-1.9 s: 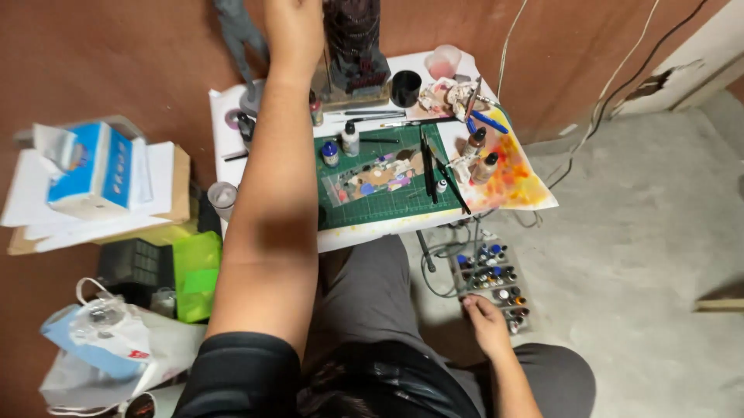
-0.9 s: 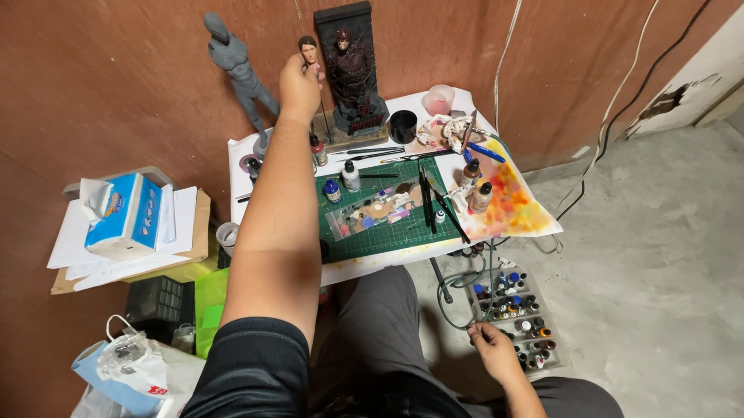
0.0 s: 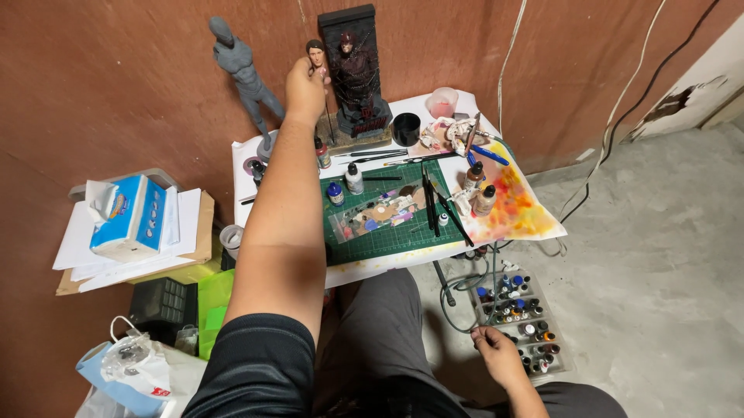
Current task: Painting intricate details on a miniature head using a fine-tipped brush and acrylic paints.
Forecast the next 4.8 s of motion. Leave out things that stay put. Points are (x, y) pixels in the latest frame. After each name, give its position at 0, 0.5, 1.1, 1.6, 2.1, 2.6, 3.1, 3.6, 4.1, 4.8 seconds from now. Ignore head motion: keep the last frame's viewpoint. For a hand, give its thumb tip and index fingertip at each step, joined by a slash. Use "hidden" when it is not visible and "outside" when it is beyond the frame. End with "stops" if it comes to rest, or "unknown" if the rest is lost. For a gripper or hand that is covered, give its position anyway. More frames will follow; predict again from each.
miniature head on a stick: (316, 53) (315, 50) (316, 57) (317, 57) (316, 57) (309, 59) (310, 53) (314, 31) (313, 38) (316, 43)
left hand: (318, 70)/(324, 67) (319, 68)/(322, 59) (320, 73)/(326, 69) (320, 72)/(327, 68) (321, 73)/(324, 70) (322, 76)/(320, 71) (319, 68)/(323, 69) (320, 52)/(325, 46) (319, 55)/(324, 55) (320, 61)/(327, 56)

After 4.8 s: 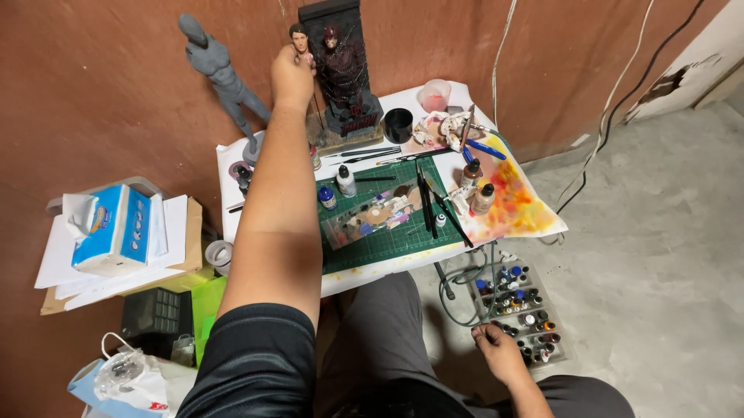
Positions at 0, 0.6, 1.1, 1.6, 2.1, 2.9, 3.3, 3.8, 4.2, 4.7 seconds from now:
miniature head on a stick: (299, 38) (302, 38) (317, 37) (311, 36) (311, 35) (311, 34) hidden hidden hidden (306, 41)
fine-tipped black brush: (485, 336) (485, 335) (486, 336) (486, 336) (485, 337) (486, 337) (483, 336) (472, 306) (365, 330) (348, 331)
left hand: (304, 58)/(312, 52) (307, 57)/(305, 47) (316, 60)/(311, 51) (314, 54)/(314, 52) (310, 53)/(313, 52) (307, 56)/(305, 48) (319, 56)/(315, 38) (401, 326)/(406, 317) (378, 328)/(383, 320) (360, 328)/(366, 321)
right hand: (476, 332)/(473, 336) (477, 333)/(474, 336) (478, 335)/(476, 336) (478, 335)/(475, 335) (478, 335)/(475, 337) (477, 335)/(475, 336) (474, 333)/(471, 337) (454, 301)/(453, 297) (375, 199)/(376, 196) (374, 200)/(382, 195)

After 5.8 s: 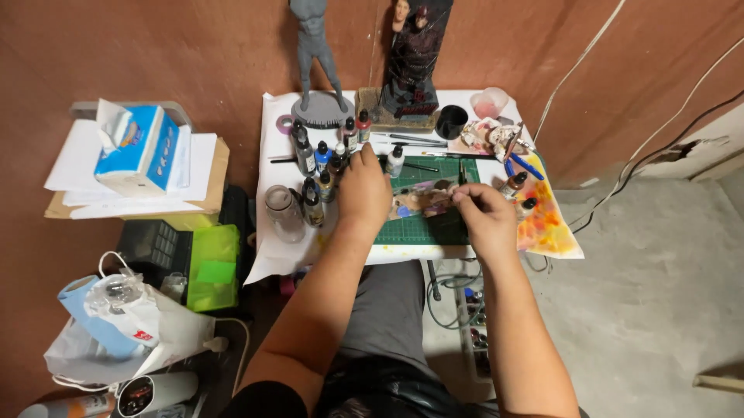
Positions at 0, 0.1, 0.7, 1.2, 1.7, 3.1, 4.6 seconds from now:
small bottle with blue top: hidden hidden (385, 169) (443, 238) (449, 245) (420, 215) (457, 269)
small white bottle cap: (476, 221) (476, 221) (476, 221) (476, 221) (476, 221) (476, 221) (475, 269)
left hand: (385, 179)/(366, 149) (377, 175)/(361, 149) (391, 182)/(380, 150) (448, 251)/(458, 209) (453, 254)/(462, 220) (423, 222)/(422, 199) (459, 270)/(464, 252)
right hand: (461, 195)/(457, 189) (472, 205)/(470, 198) (493, 222)/(494, 217) (483, 231)/(485, 226) (474, 235)/(474, 231) (489, 233)/(491, 219) (476, 265)/(474, 269)

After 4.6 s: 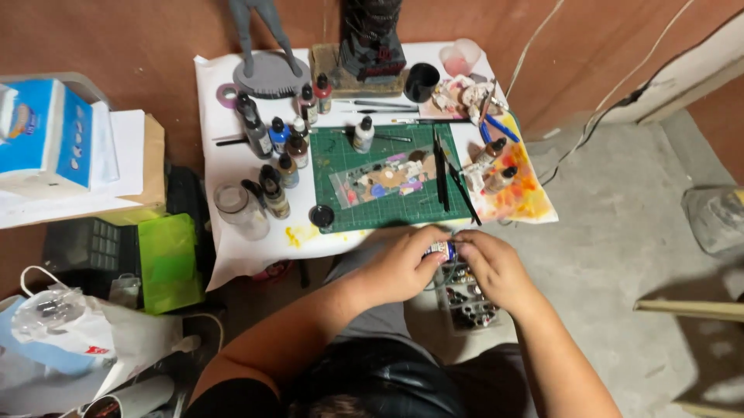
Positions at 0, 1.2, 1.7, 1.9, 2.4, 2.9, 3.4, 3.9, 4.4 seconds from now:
small bottle with blue top: (439, 250) (434, 220) (460, 127) (457, 127) (464, 130) stops
white dropper bottle with black cap: (364, 135) (364, 135) (364, 135) (364, 135) (364, 135) (375, 132) (469, 141) stops
small white bottle cap: (458, 247) (445, 218) hidden hidden hidden hidden hidden (473, 118) (473, 118)
fine-tipped black brush: hidden hidden (430, 286) (424, 285) (420, 282) stops
left hand: (444, 253)/(447, 233) (430, 227)/(428, 201) (433, 290)/(438, 284) (426, 289)/(431, 285) (426, 285)/(430, 283) stops
right hand: (459, 245)/(458, 248) (448, 211)/(443, 212) (466, 122)/(465, 115) (463, 120)/(461, 113) (459, 115)/(462, 105) (385, 123)/(384, 110) (479, 135)/(479, 129) (497, 117)/(496, 103) (481, 198)/(467, 199)

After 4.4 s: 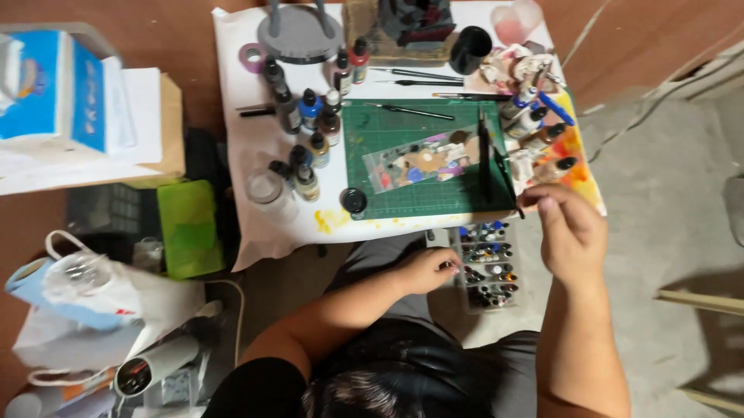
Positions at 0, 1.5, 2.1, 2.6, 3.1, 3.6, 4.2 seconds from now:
crumpled white tissue: (524, 164) hidden (530, 243) (542, 254) (534, 267) (515, 263) (535, 293)
clear plastic bottle: (272, 195) (272, 195) (272, 195) (272, 195) (272, 195) (273, 203) (425, 274)
fine-tipped black brush: (448, 266) (573, 287) hidden hidden hidden hidden hidden
left hand: (456, 270)/(460, 266) (540, 167)/(536, 173) (544, 245)/(563, 241) (541, 243)/(544, 243) (536, 261)/(546, 252) (303, 217)/(230, 197) (433, 293)/(436, 259)
right hand: (544, 196)/(526, 195) (604, 280)/(599, 270) (555, 268)/(577, 243) (574, 270)/(581, 276) (545, 280)/(548, 271) (542, 271)/(541, 266) (551, 302)/(547, 294)

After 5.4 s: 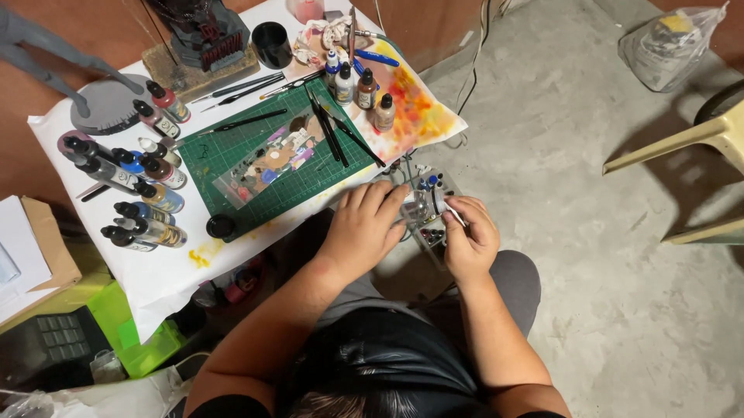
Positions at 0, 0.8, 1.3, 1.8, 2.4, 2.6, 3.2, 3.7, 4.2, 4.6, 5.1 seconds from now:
crumpled white tissue: (453, 214) (459, 217) (458, 216) (457, 214) (403, 202) (383, 197) (424, 197) (428, 223) (437, 247) (455, 239) (436, 230)
clear plastic bottle: (409, 209) (415, 204) (413, 200) (413, 202) (340, 227) (241, 256) (120, 261) stops
fine-tipped black brush: hidden hidden hidden hidden hidden hidden hidden (342, 248) (414, 243) (408, 241) (407, 232)
left hand: (404, 219)/(406, 187) (395, 197)/(413, 181) (400, 186)/(411, 180) (400, 185)/(409, 179) (346, 243)/(326, 208) (274, 260)/(233, 236) (165, 265)/(89, 261) (358, 241)/(355, 253) (431, 239)/(423, 251) (426, 233)/(422, 242) (424, 231)/(422, 242)
right hand: (443, 211)/(450, 199) (449, 212)/(462, 210) (449, 212)/(462, 210) (445, 210)/(459, 208) (401, 201)/(408, 188) (387, 194)/(389, 181) (425, 198)/(429, 182) (422, 223)/(424, 217) (443, 246)/(428, 244) (461, 231)/(444, 230) (448, 235)/(432, 229)

